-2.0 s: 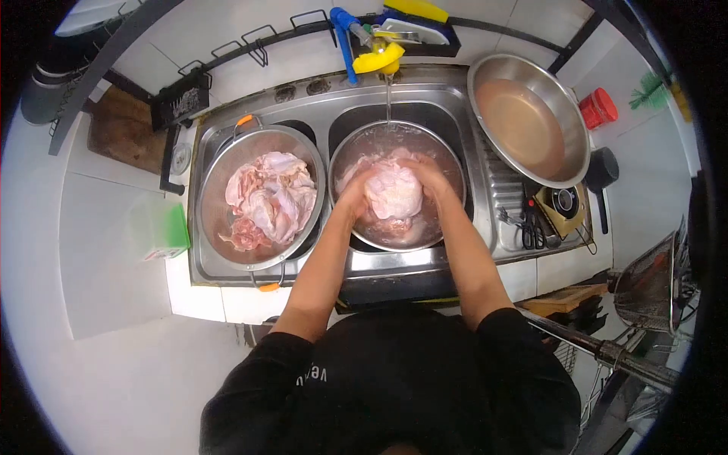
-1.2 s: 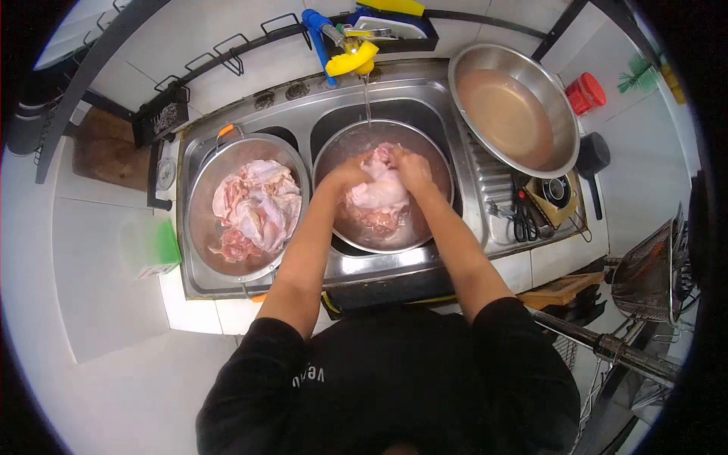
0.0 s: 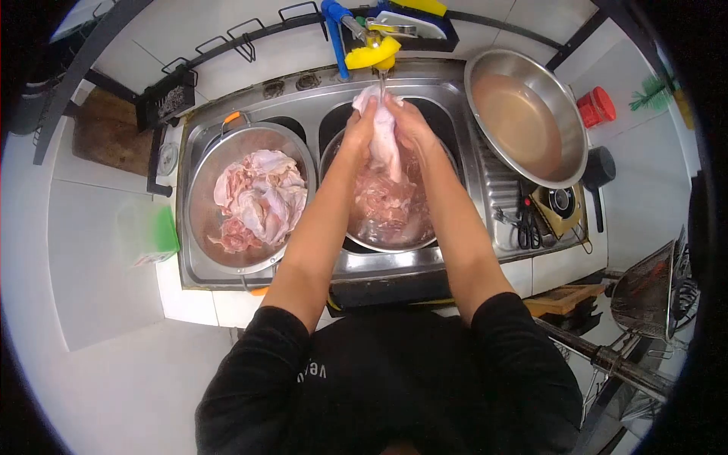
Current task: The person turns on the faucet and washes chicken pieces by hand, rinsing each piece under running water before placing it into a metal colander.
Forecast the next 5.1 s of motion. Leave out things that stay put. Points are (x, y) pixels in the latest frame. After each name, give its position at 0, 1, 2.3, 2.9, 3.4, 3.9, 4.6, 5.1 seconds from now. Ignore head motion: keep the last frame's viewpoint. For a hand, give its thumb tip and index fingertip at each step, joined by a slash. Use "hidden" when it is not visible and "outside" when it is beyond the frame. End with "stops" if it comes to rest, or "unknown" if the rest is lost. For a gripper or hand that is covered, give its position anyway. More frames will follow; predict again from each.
large skin-on chicken leg piece: (382, 131) (391, 130) (398, 126) (354, 134) (241, 212) stops
plump pale chicken piece: hidden hidden hidden hidden hidden (393, 141) (395, 121) (390, 133)
left hand: (372, 97)/(374, 102) (370, 81)/(374, 95) (403, 87)/(392, 97) (334, 85)/(331, 90) (293, 162)/(272, 152) (376, 126)/(389, 134) (380, 95)/(379, 103) (373, 111)/(388, 112)
right hand: (383, 95)/(376, 95) (404, 79)/(398, 91) (418, 88)/(405, 100) (403, 230)/(405, 217) (410, 239)/(404, 231) (387, 119)/(381, 119) (402, 91)/(390, 102) (398, 103)/(390, 107)

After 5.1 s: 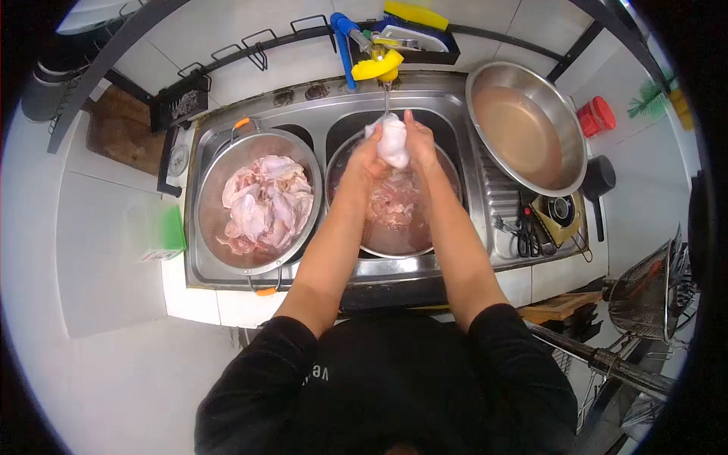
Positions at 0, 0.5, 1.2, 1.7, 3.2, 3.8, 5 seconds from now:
plump pale chicken piece: (392, 141) (397, 137) (407, 123) (400, 120) (267, 223) stops
left hand: (378, 121)/(392, 122) (385, 126)/(385, 121) (387, 90)/(381, 97) (374, 94)/(387, 101) (348, 157)/(349, 150) (373, 109)/(391, 112) (371, 107)/(379, 108)
right hand: (401, 113)/(395, 117) (409, 110)/(408, 121) (405, 103)/(401, 102) (414, 102)/(403, 102) (406, 156)/(405, 158) (406, 129)/(402, 127) (397, 113)/(387, 111)

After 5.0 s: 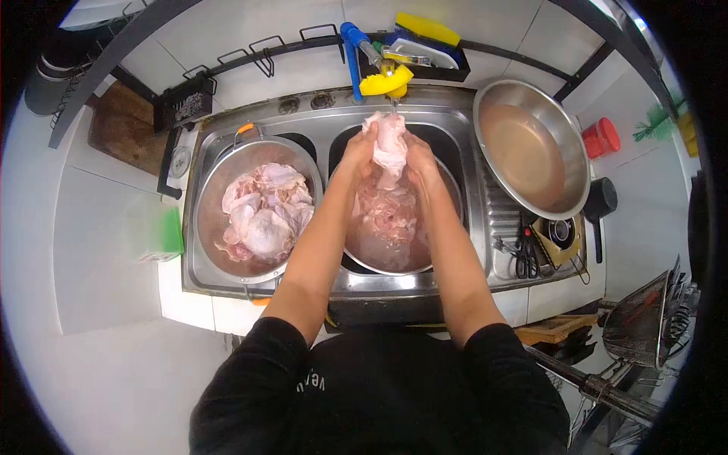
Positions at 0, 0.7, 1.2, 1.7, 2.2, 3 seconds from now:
ragged pink chicken piece: (389, 144) (402, 143) (399, 148) stops
left hand: (377, 121)/(385, 122) (386, 123)/(380, 130) (388, 137)/(388, 135) (395, 155)/(393, 146) (393, 150)/(389, 143) (388, 147)/(385, 142)
right hand: (403, 129)/(393, 126) (410, 117)/(405, 121) stops

